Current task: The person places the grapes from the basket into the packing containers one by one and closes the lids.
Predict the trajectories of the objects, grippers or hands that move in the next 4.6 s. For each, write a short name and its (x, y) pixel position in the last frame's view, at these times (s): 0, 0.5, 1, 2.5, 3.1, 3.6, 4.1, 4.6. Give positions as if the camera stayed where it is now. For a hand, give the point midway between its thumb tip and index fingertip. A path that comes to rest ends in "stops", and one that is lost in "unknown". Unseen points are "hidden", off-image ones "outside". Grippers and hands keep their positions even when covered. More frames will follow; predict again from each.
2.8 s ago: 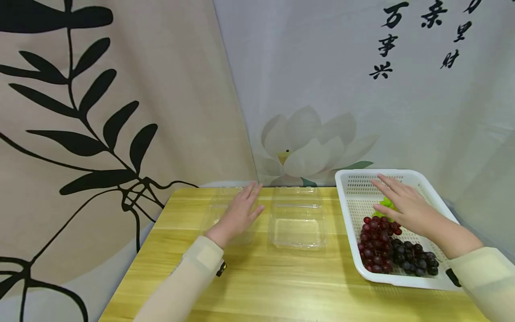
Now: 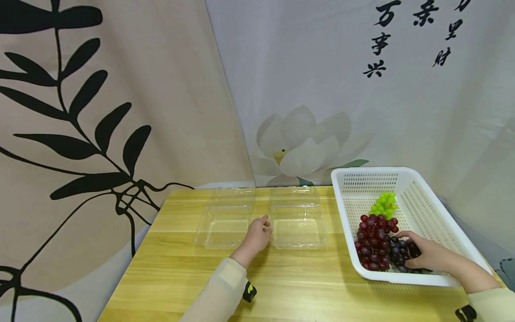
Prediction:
bunch of dark purple grapes: (409, 255) (409, 254) (408, 254) (407, 231) (408, 215) (402, 204) (379, 198) (350, 197)
right hand: (393, 248) (396, 247) (393, 251) (398, 225) (407, 211) (402, 201) (382, 193) (352, 190)

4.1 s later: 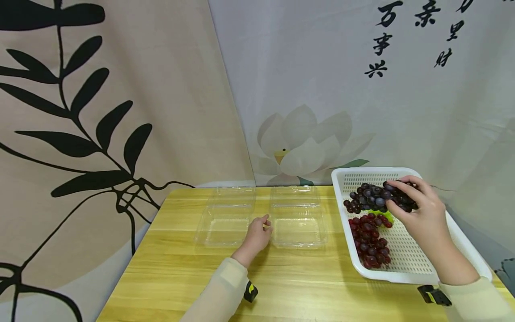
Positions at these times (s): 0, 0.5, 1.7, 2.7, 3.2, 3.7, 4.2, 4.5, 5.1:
bunch of dark purple grapes: (380, 198) (351, 196) (303, 206) (295, 214) (293, 214) (293, 218) (294, 221) stops
right hand: (383, 193) (352, 189) (301, 199) (290, 207) (289, 209) (294, 213) (294, 217) stops

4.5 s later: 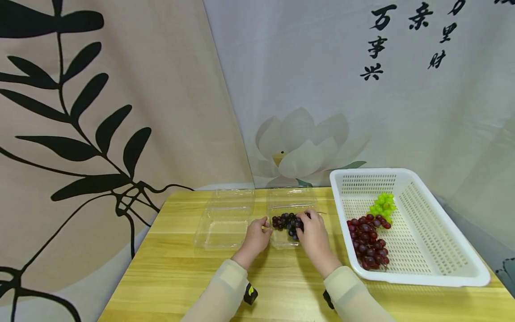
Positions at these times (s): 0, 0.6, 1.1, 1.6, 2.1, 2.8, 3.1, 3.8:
right hand: (291, 222) (293, 223) (296, 224) (296, 225) (292, 219) (331, 181) (348, 169) (373, 173)

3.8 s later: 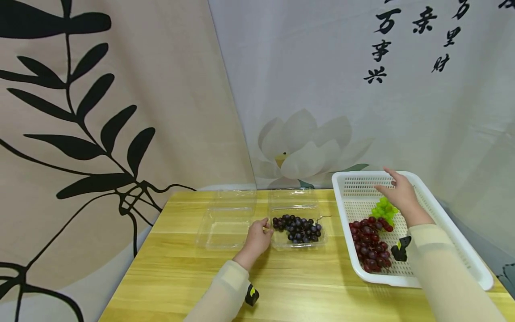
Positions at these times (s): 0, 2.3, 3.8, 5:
bunch of green grapes: (385, 210) hidden (372, 201) (357, 184)

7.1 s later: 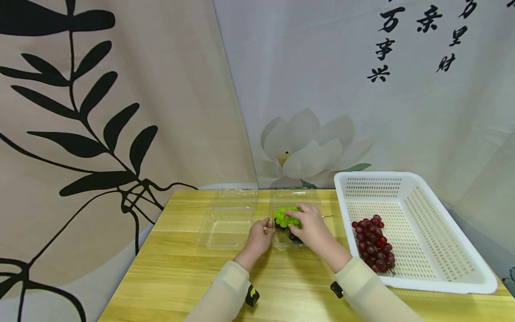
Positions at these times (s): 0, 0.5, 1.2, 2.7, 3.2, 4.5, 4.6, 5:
bunch of green grapes: (287, 217) (285, 222) (285, 228) stops
right hand: (282, 219) (279, 224) (281, 231) (276, 231) (280, 228) (306, 221) (305, 221) (305, 210)

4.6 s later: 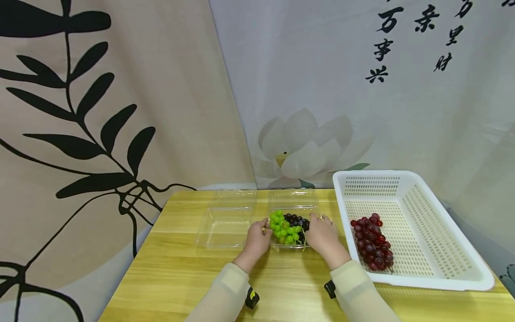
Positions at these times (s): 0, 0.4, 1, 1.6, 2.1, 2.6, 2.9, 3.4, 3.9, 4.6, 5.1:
left hand: (265, 224) (265, 224) (264, 224) (264, 224) (264, 224) (264, 224) (264, 223) (264, 222) (258, 213) (258, 218) (258, 218)
right hand: (305, 221) (304, 209) (311, 197) (312, 191) (313, 182) (312, 183) (314, 191) (317, 205) (319, 217) (320, 230) (314, 238)

